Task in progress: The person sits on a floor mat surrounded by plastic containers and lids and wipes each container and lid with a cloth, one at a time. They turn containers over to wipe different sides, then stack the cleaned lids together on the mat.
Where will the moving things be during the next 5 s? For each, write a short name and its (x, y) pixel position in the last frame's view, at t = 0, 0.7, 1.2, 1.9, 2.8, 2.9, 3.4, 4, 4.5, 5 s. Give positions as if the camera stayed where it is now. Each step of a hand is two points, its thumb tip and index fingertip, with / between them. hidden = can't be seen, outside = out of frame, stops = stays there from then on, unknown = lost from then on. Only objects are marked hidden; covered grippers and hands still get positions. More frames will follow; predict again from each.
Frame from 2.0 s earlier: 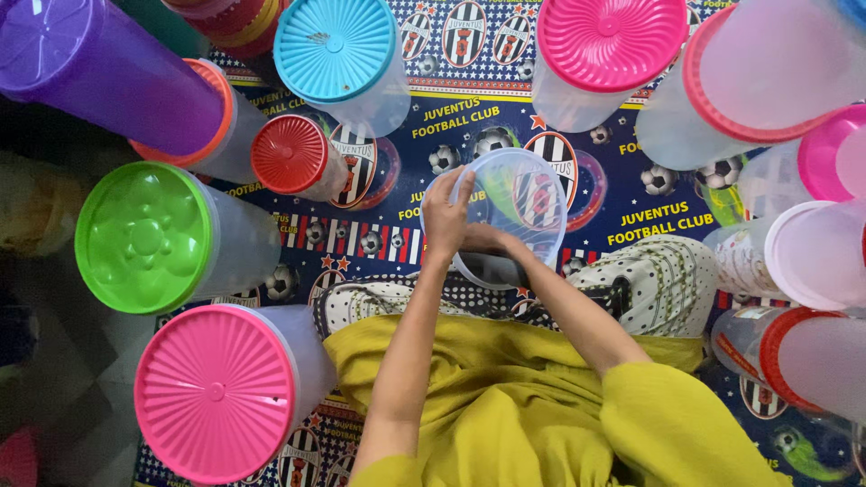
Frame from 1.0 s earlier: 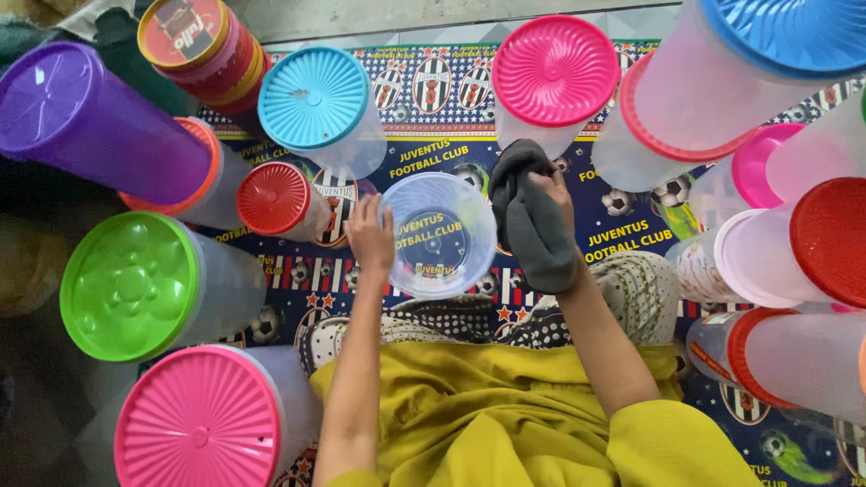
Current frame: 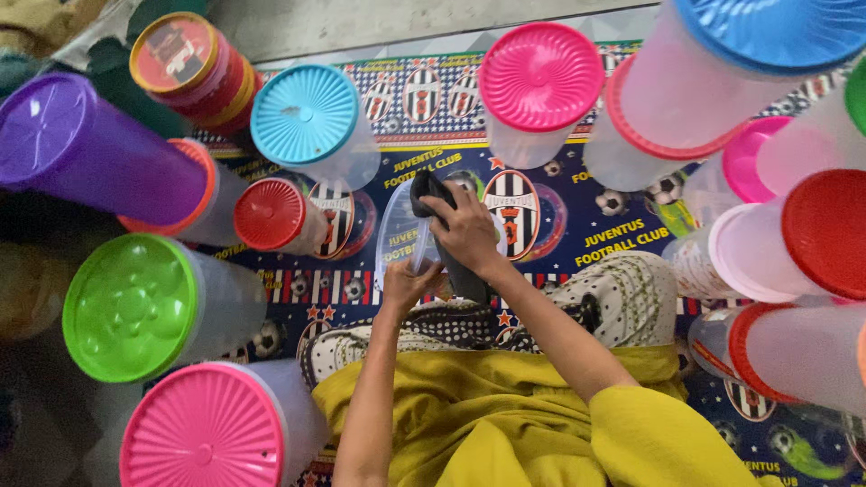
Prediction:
clear plastic container with label: (430, 237) (429, 241) (419, 234) (425, 258) (408, 198) (412, 198) (423, 212) (425, 237) (410, 231) (442, 228)
dark grey and green cloth: (447, 233) (482, 238) (462, 241) (504, 221) (470, 252) (467, 251) (418, 258) (440, 250) (530, 224) (540, 218)
left hand: (441, 266)/(435, 271) (435, 245)/(430, 257) (373, 234)/(387, 243) (347, 250)/(365, 245) (350, 243)/(370, 226) (353, 244)/(372, 226) (376, 244)/(402, 242) (442, 256)/(437, 265) (449, 272)/(433, 278) (469, 275)/(451, 257)
right hand: (433, 223)/(426, 198) (478, 227)/(478, 205) (467, 255)/(457, 241) (499, 199)/(481, 182) (477, 212)/(481, 194) (473, 224)/(482, 204) (428, 276)/(418, 254) (440, 232)/(428, 211) (527, 211)/(518, 193) (485, 194)/(485, 171)

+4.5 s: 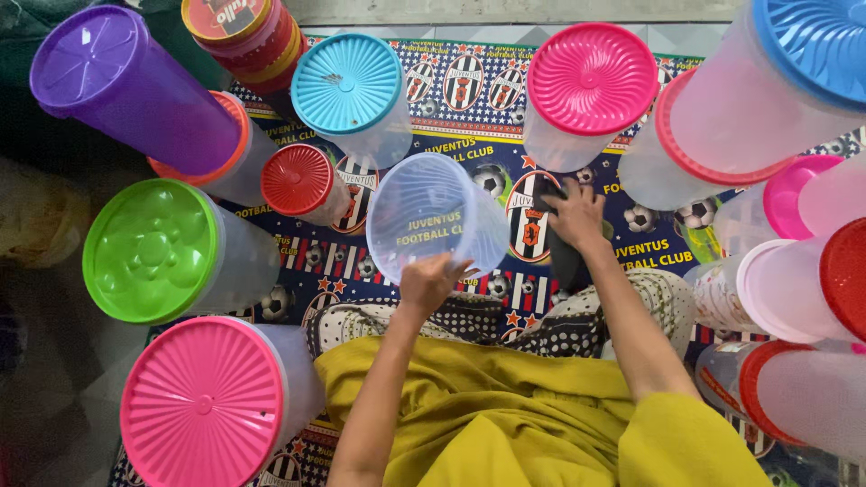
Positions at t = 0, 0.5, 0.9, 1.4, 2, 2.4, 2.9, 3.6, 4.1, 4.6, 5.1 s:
clear plastic container with label: (436, 221) (467, 222) (465, 225) (465, 225) (466, 209) (469, 240) (466, 212) (440, 221) (443, 199) (457, 231) (423, 202)
left hand: (469, 266)/(451, 270) (487, 272)/(471, 253) (389, 201)/(398, 177) (482, 184)/(479, 169) (412, 194)/(402, 207) (448, 194)/(427, 190) (420, 228)/(409, 215) (432, 241)/(431, 228) (411, 233)/(397, 223) (401, 233)/(397, 226) (398, 246)/(382, 229)
right hand: (552, 219)/(545, 200) (513, 196)/(516, 173) (487, 170)/(482, 152) (519, 160)/(525, 151) (516, 172)/(523, 166) (492, 185)/(505, 177) (519, 190)/(534, 201) (522, 177)/(497, 166) (498, 232)/(519, 184) (469, 238)/(454, 200) (529, 206)/(530, 194)

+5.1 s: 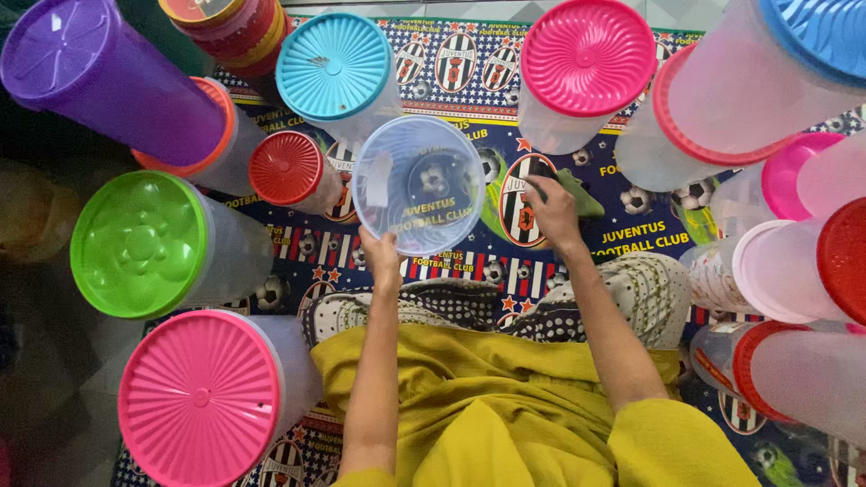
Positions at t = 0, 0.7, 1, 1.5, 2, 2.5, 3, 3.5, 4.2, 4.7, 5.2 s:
clear plastic container with label: (418, 187) (456, 184) (456, 180) (481, 169) (491, 171) (466, 160) outside (606, 6) (595, 36) stops
purple plastic container: (138, 97) (138, 97) (138, 97) (138, 97) (138, 97) (138, 97) (138, 97) (138, 97) (138, 97) (138, 97) (139, 135)
purple plastic lid: (57, 42) (57, 42) (57, 42) (57, 42) (57, 42) (57, 42) (57, 42) (57, 42) (57, 42) (57, 42) (63, 72)
left hand: (393, 233)/(377, 216) (429, 217)/(401, 211) (446, 230)/(408, 220) (462, 217)/(436, 195) (474, 208)/(449, 200) (449, 205)/(416, 191) (524, 66)/(468, 24) (570, 30)/(525, 13) (379, 80)/(376, 69) (124, 136)/(136, 126) (129, 158)/(157, 150)
right hand: (528, 190)/(529, 177) (583, 198)/(591, 179) (562, 206)/(573, 183) (534, 182)/(546, 156) (539, 176)/(553, 150) (508, 182)/(509, 166) (615, 58)/(639, 11) (650, 39)/(688, 19) (432, 73)/(437, 54) (179, 102)/(188, 91) (118, 80)/(137, 99)

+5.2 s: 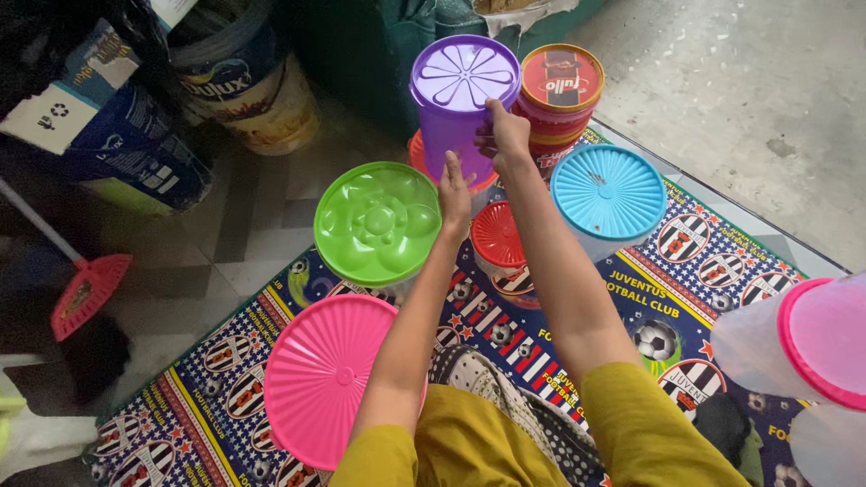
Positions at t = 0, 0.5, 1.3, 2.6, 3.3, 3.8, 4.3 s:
purple plastic container: (457, 138) (520, 181) (630, 367) (627, 368) (601, 401) (592, 399) (591, 398)
purple plastic lid: (465, 74) (549, 120) (648, 364) (644, 366) (639, 444) (623, 444) (620, 437)
left hand: (449, 155)/(454, 153) (434, 167)/(440, 153) (613, 339)/(607, 316) (651, 334)/(638, 316) (662, 383)/(658, 388) (638, 379)/(637, 375) (628, 368)/(625, 374)
right hand: (489, 100)/(484, 118) (603, 168)/(593, 178) (703, 390)/(695, 397) (701, 334)/(702, 332) (681, 418)/(690, 408) (662, 384)/(672, 396) (653, 371)/(667, 388)

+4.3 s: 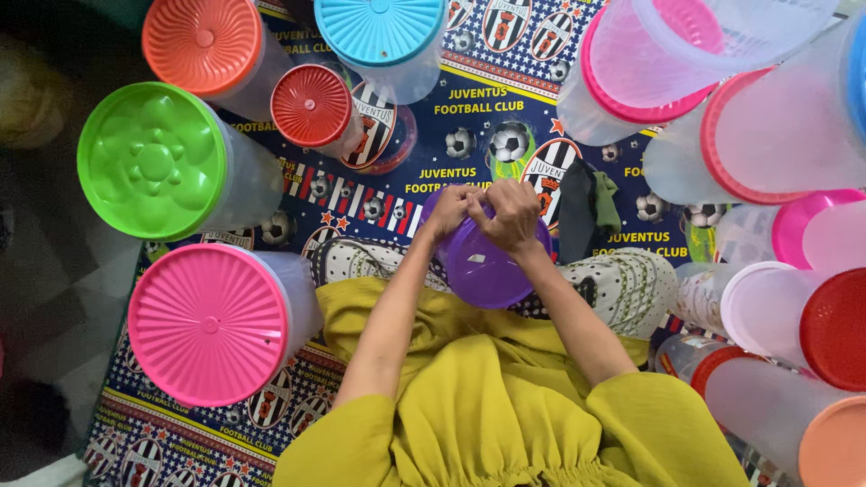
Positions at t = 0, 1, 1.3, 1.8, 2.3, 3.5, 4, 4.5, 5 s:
purple plastic container: (468, 238) (466, 240) (462, 234) (475, 219) (462, 211) (426, 171) stops
purple plastic lid: (494, 260) (494, 255) (497, 252) (535, 232) (542, 159) (520, 162) (520, 159) (561, 159) (561, 172)
left hand: (481, 196)/(484, 202) (487, 190)/(483, 201) (478, 182)/(486, 190) (450, 166)/(459, 172) (467, 182)/(461, 173) (509, 203)/(499, 189) (506, 173)/(474, 173) (541, 182)/(541, 165) (535, 206)/(537, 182)
right hand: (468, 197)/(489, 204) (490, 180)/(507, 196) (501, 183)/(517, 201) (627, 197)/(605, 220) (604, 149)/(607, 159) (585, 208)/(594, 174) (546, 207)/(538, 190) (584, 165)/(595, 147) (592, 146)/(599, 143)

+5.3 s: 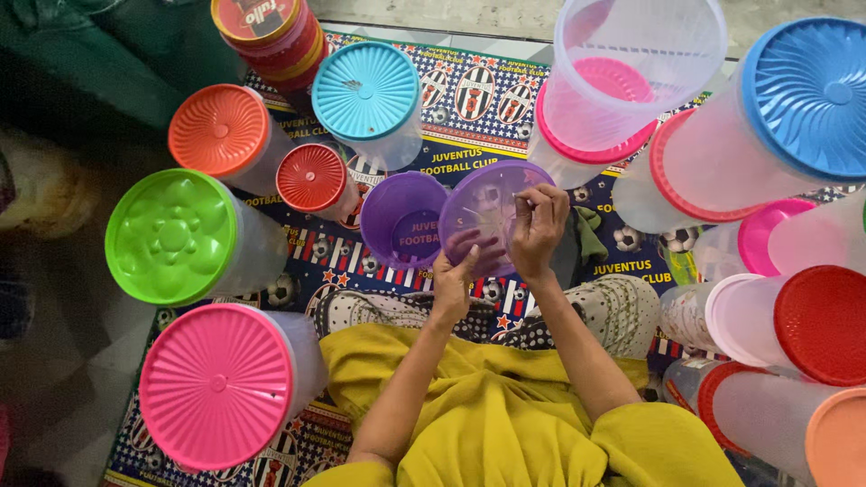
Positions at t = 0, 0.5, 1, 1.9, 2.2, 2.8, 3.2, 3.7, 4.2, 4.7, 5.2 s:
dark grey and green cloth: (580, 241) (580, 241) (580, 241) (580, 241) (580, 241) (580, 241) (580, 241) (580, 241) (580, 241) (562, 238) (542, 217)
purple plastic lid: (495, 218) (479, 217) (483, 232) (484, 224) (483, 224) (484, 225) (483, 223) (477, 228) (445, 240) (445, 234) (453, 225)
left hand: (473, 247)/(477, 231) (460, 244)/(461, 226) (472, 252)/(480, 234) (460, 249)/(473, 236) (464, 245)/(472, 238) (466, 248)/(475, 238) (473, 249)/(477, 239) (473, 251)/(473, 246) (428, 244)/(422, 215) (419, 241)/(400, 216) (423, 232)/(429, 217)
right hand: (519, 197)/(522, 197) (509, 209)/(509, 200) (493, 219)/(499, 212) (478, 253)/(476, 246) (474, 256)/(474, 249) (478, 248)/(477, 239) (480, 245)/(483, 235) (479, 248)/(479, 236) (508, 229)/(499, 226) (555, 235)/(585, 208) (563, 236)/(571, 195)

